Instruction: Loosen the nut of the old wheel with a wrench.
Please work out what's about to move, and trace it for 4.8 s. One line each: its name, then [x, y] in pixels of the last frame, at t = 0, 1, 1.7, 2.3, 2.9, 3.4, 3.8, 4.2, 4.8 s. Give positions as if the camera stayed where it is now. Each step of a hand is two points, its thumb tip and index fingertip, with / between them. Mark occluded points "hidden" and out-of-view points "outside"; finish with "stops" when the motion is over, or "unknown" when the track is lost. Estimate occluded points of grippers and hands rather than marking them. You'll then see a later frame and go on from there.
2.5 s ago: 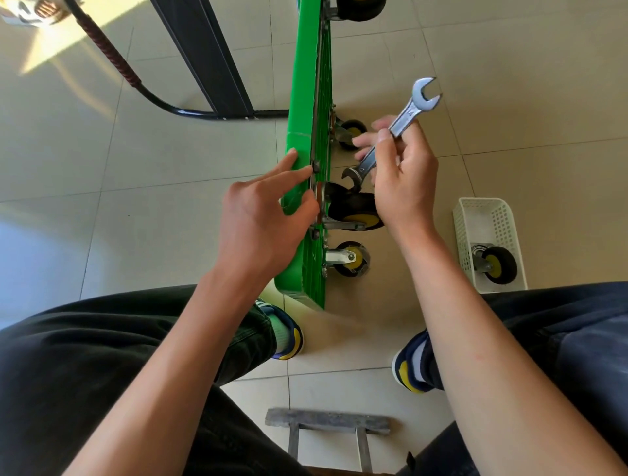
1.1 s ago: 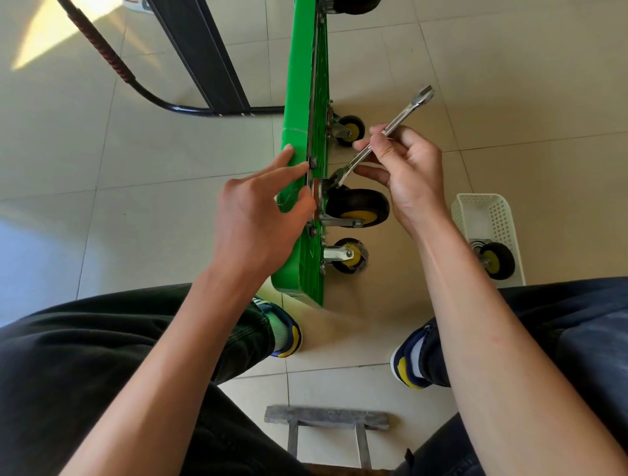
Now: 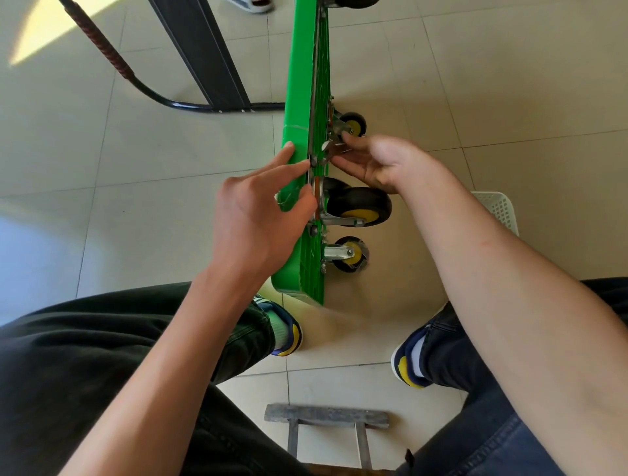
silver open-ended wrench: [339, 145] [333, 120] [370, 148] [356, 143] [329, 154] [326, 144] [339, 91] [351, 147] [395, 128]
right hand: [340, 140]/[337, 141] [327, 117]/[328, 122] [355, 155]/[359, 144] [352, 136]/[349, 142] [329, 150]/[325, 153] [326, 138]/[322, 141] [330, 100]/[331, 91] [342, 155]/[341, 144] [389, 122]/[393, 122]

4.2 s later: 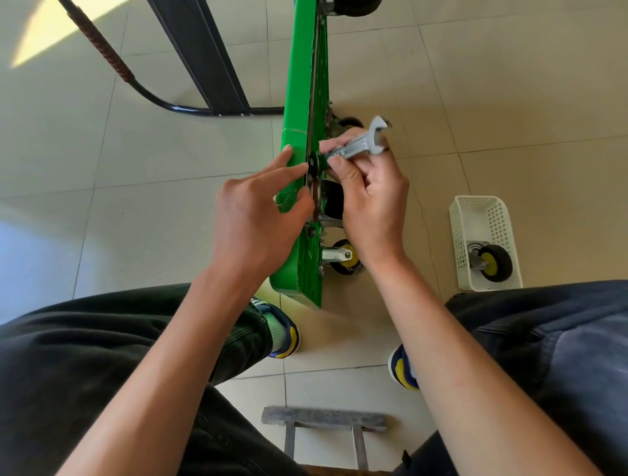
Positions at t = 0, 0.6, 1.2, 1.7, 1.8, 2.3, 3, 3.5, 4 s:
silver open-ended wrench: [349, 150] [392, 132] [343, 150] [328, 157] [327, 155] [336, 121] [354, 137] [327, 158] [337, 123]
right hand: [340, 158]/[339, 147] [386, 127]/[390, 127] [342, 141]/[339, 147] [327, 146]/[324, 154] [324, 145]/[320, 155] [331, 111]/[330, 120] [352, 127]/[347, 134] [326, 153]/[319, 159] [331, 119]/[331, 129]

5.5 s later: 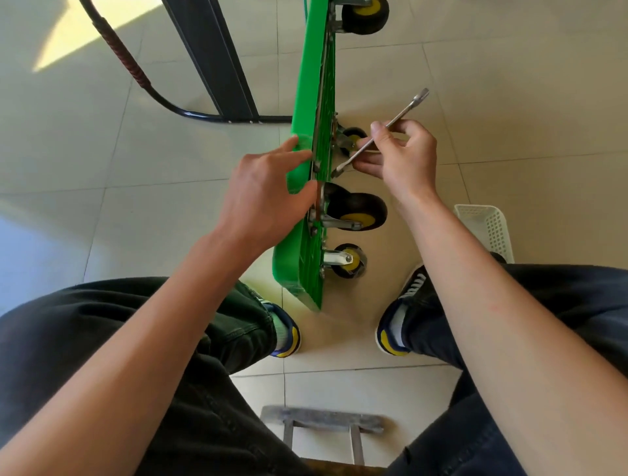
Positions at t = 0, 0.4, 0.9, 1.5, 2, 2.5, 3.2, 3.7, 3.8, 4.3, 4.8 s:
silver open-ended wrench: [381, 133] [351, 162] [339, 177] [332, 184] [331, 162] [347, 135] [374, 143] [348, 175] [343, 180] [336, 183] [335, 165]
green platform cart with caster wheels: [314, 150] [318, 138] stops
right hand: [378, 127]/[379, 128] [349, 154]/[347, 161] [336, 169]/[335, 175] [329, 181]/[329, 185] [328, 159]/[325, 164] [338, 147]/[339, 143] [362, 149]/[363, 146] [346, 169]/[342, 175] [342, 175]/[338, 181] [335, 179]/[332, 185] [330, 160]/[330, 169]

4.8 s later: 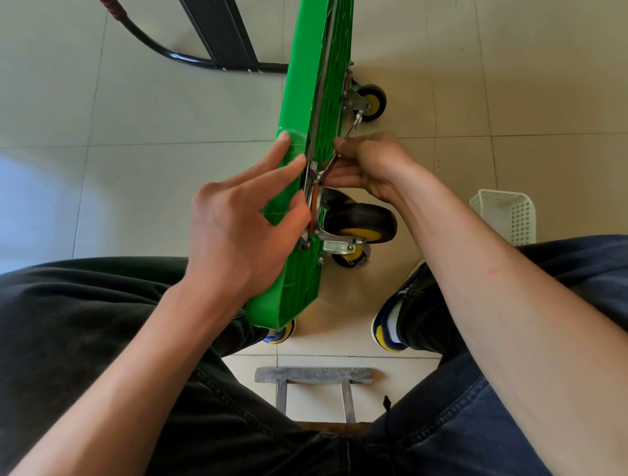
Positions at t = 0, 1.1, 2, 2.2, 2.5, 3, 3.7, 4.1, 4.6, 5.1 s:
silver open-ended wrench: [339, 151] [350, 124] [370, 133] [378, 140] [348, 168] [335, 176] [351, 122] [356, 129] [363, 159] [381, 152]
right hand: [333, 147]/[333, 155] [338, 139]/[344, 128] [362, 139]/[367, 130] [379, 133]/[378, 132] [349, 164]/[343, 170] [335, 172]/[330, 177] [334, 137]/[340, 126] [337, 148]/[347, 135] [344, 176]/[348, 160] [382, 146]/[376, 151]

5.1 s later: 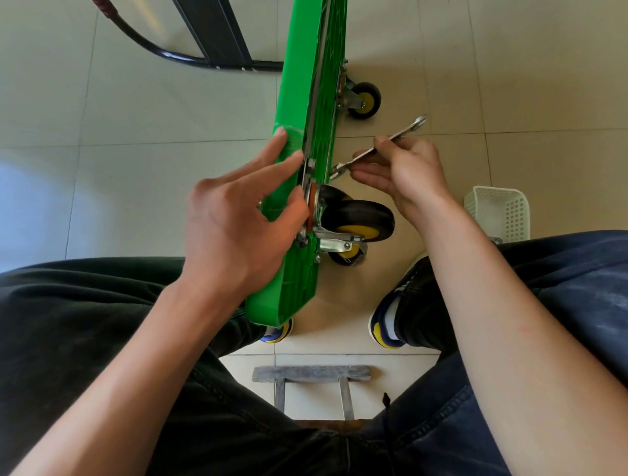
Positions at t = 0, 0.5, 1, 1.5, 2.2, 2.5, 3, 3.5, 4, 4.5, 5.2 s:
silver open-ended wrench: [377, 148] [336, 172] [331, 171] [347, 120] [356, 154] [374, 148] [355, 162] [334, 173] [340, 139] [348, 120] [357, 133]
right hand: [377, 142]/[372, 148] [335, 170]/[329, 175] [331, 167]/[327, 173] [337, 131]/[339, 122] [336, 173]/[339, 159] [352, 160]/[358, 148] [358, 155]/[349, 162] [336, 172]/[328, 180] [336, 139]/[336, 144] [332, 137]/[338, 123] [338, 153]/[346, 138]

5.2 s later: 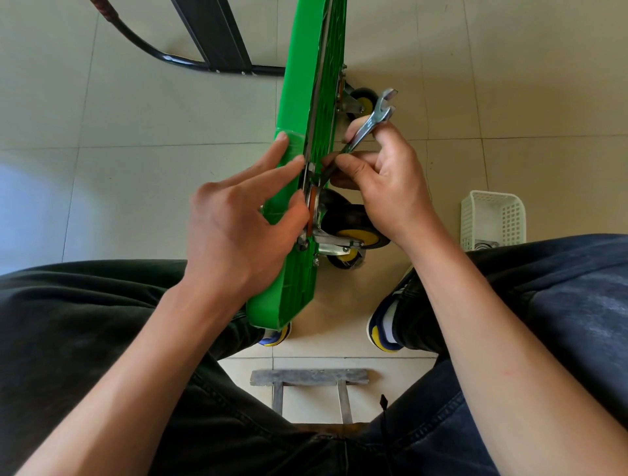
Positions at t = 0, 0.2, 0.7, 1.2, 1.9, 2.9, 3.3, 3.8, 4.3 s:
silver open-ended wrench: [357, 138] [353, 155] [377, 153] [336, 179] [345, 129] [362, 162] [385, 143] [336, 179] [330, 181]
right hand: [338, 158]/[346, 143] [337, 172]/[342, 156] [378, 147]/[373, 154] [338, 176]/[328, 182] [336, 135]/[338, 126] [344, 177]/[346, 164] [379, 143]/[378, 138] [340, 176]/[329, 183] [331, 179]/[321, 184]

